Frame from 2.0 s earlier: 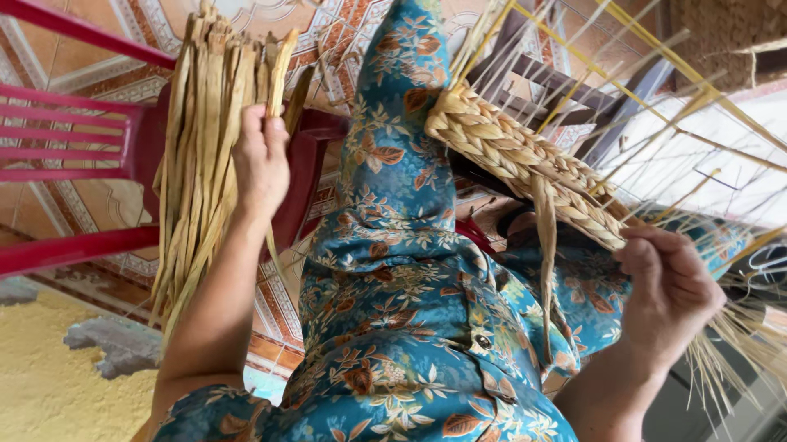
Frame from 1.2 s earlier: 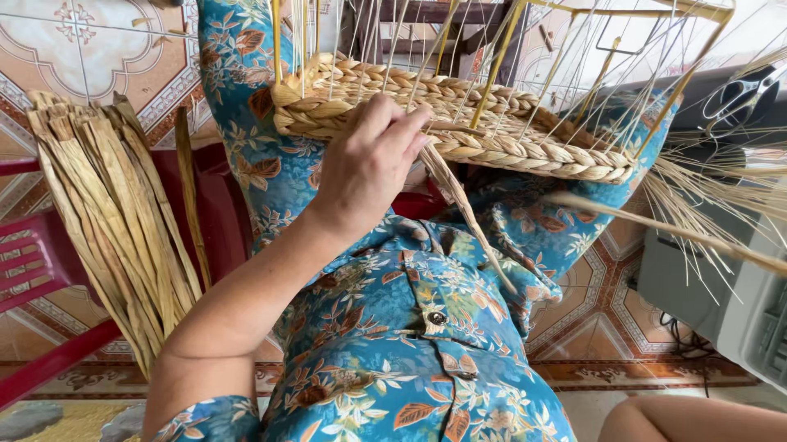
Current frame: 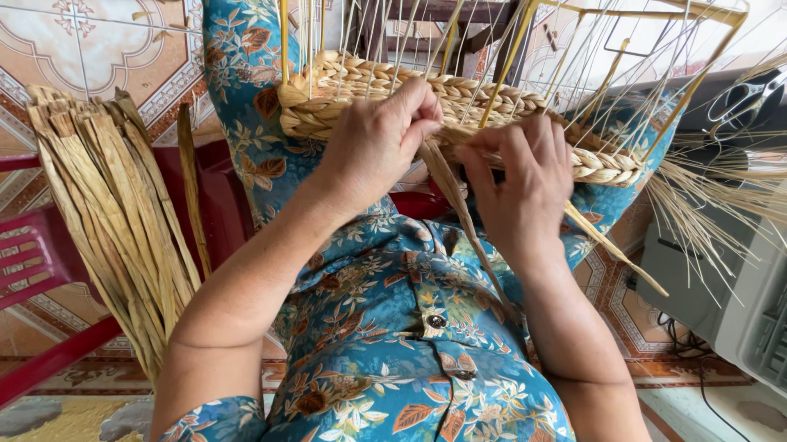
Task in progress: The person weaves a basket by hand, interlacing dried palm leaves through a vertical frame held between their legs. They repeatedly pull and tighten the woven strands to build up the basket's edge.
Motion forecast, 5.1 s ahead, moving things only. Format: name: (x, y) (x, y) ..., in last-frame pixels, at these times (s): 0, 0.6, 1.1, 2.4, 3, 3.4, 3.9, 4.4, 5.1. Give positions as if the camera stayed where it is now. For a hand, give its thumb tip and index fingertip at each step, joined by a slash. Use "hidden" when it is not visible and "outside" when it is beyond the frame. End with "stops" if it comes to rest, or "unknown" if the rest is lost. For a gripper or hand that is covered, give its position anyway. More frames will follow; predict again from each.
woven basket with yellow wire frame: (461, 98) (462, 99) (465, 97) (473, 97) (458, 93) (462, 98) (452, 96) (444, 95) (441, 105)
pale dried leaf strip: (578, 219) (614, 254) (483, 169) (660, 215) (501, 25) (511, 50) (533, 80) (531, 93) (600, 203)
left hand: (438, 119)/(428, 111) (453, 120)/(444, 117) (439, 116)/(441, 116) (482, 138)/(475, 131) (465, 124)/(455, 123) (462, 116)/(463, 125) (461, 147)/(456, 114) (444, 161)/(464, 117) (438, 163)/(450, 116)
right hand: (457, 151)/(477, 144) (496, 141)/(498, 130) (487, 108)/(484, 111) (492, 148)/(495, 129) (483, 87)/(503, 66) (510, 79)/(504, 52) (538, 137)/(539, 127) (555, 156)/(560, 147) (613, 218)/(608, 200)

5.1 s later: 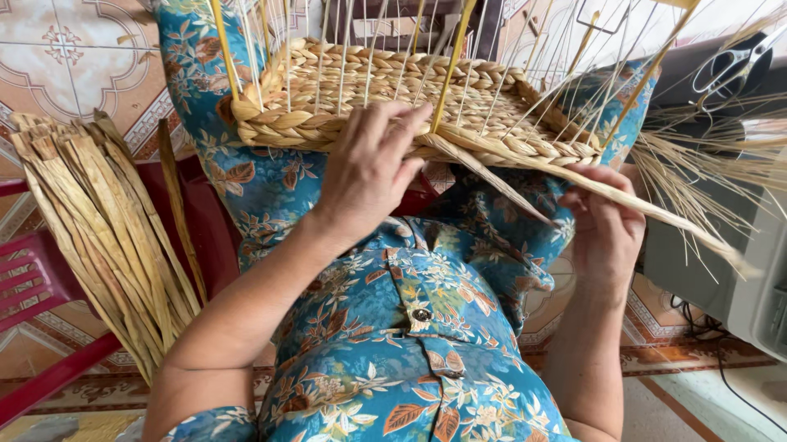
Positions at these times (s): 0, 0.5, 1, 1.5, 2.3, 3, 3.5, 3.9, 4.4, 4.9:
pale dried leaf strip: (590, 185) (552, 176) (470, 172) (501, 219) (594, 85) (539, 157) (547, 169) (572, 186) (493, 177) (520, 226)
left hand: (418, 157)/(423, 106) (446, 138)/(457, 117) (451, 116)/(449, 112) (465, 118)/(473, 123) (476, 125)/(472, 106) (483, 129)/(479, 125) (477, 119)/(482, 114) (484, 160)/(492, 140) (480, 124)/(478, 119) (508, 139)/(507, 137)
right hand: (604, 200)/(598, 181) (600, 186)/(571, 175) (473, 121)/(475, 130) (534, 163)/(546, 158) (509, 123)/(517, 122) (521, 163)/(536, 135) (537, 172)/(551, 168) (534, 196)/(534, 183) (500, 138)/(505, 138) (544, 158)/(564, 162)

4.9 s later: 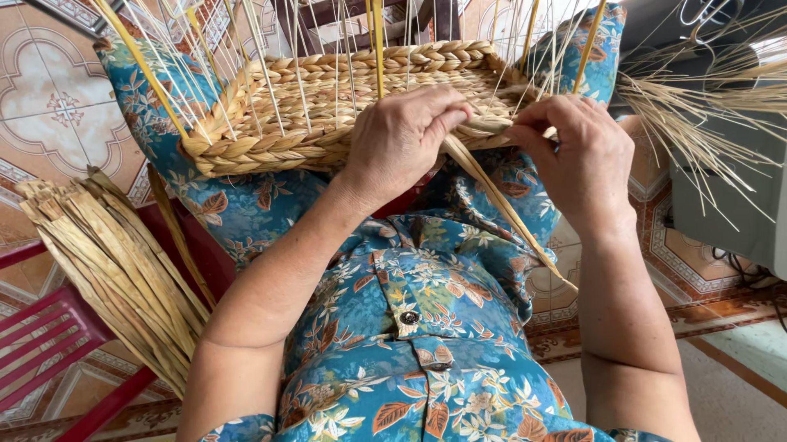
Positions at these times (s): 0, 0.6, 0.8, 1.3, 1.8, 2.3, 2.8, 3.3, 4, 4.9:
pale dried leaf strip: (499, 204) (488, 161) (624, 121) (608, 95) (525, 130) (530, 130) (534, 144) (531, 200) (527, 167) (527, 167)
brown dried leaf strip: (175, 231) (175, 231) (175, 231) (175, 231) (175, 231) (175, 231) (175, 231) (175, 231) (175, 231) (154, 210)
left hand: (465, 118)/(464, 116) (465, 157)/(468, 98) (487, 117)/(476, 111) (469, 109)/(467, 101) (485, 115)/(491, 113) (484, 103)/(493, 93) (508, 128)/(501, 116) (498, 102)/(500, 105) (487, 113)/(494, 83) (180, 225)/(165, 227)
right hand: (510, 129)/(531, 129) (500, 178)/(508, 172) (525, 146)/(530, 137) (524, 102)/(509, 110) (534, 139)/(551, 99) (540, 138)/(555, 136) (544, 131)/(544, 110) (512, 123)/(516, 118) (564, 113)/(558, 114) (659, 91)/(645, 95)

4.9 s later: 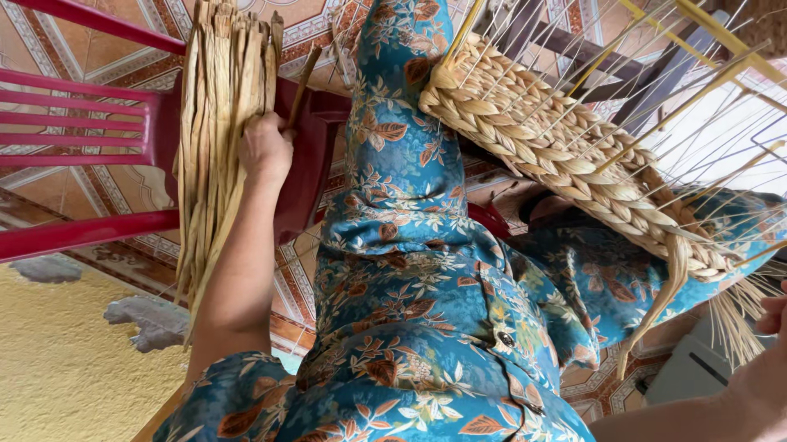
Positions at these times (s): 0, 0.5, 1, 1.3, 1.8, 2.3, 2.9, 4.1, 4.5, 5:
woven basket with yellow wire frame: (578, 141) (578, 141) (578, 141) (563, 154) (562, 153) (562, 153) (555, 150) (539, 139) (553, 143) (554, 145)
pale dried leaf strip: (664, 295) (664, 295) (664, 295) (668, 314) (665, 317) (665, 321) (667, 284) (710, 274) (700, 273) outside
brown dried leaf strip: (299, 98) (482, 174) (560, 207) (608, 227) (690, 261) (722, 313) (717, 291) (664, 335) (677, 307) (722, 303)
left hand: (300, 123)/(286, 115) (433, 193)/(432, 187) (586, 262)/(604, 250) (649, 258)/(673, 241) (670, 250)/(684, 245) (647, 257)/(658, 255) (669, 247)/(672, 240) (673, 235)/(667, 238) (689, 240)/(680, 231) (675, 276)/(681, 257)
right hand: outside/(769, 300) (641, 273)/(648, 241) unknown

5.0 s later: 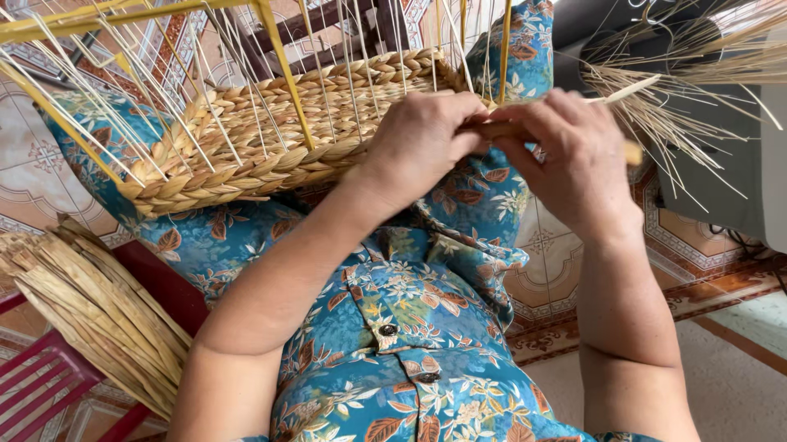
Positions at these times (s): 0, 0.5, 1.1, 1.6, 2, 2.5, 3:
pale dried leaf strip: (621, 92) (568, 101) (516, 109) (543, 107) (526, 126) (617, 131) (626, 131)
brown dried leaf strip: (529, 133) (581, 108) (565, 176) (556, 166) (520, 100) (502, 41) (487, 30)
left hand: (483, 140)/(473, 122) (463, 122)/(468, 108) (480, 106)/(483, 105) (463, 117)/(458, 89) (505, 127)/(493, 114) (496, 89)/(482, 77) (486, 91)/(482, 88)
right hand: (492, 133)/(500, 114) (500, 87)/(494, 70) (531, 118)/(539, 91) (555, 126)/(561, 116) (527, 74)/(531, 74) (523, 64)/(517, 50) (520, 47)/(506, 31)

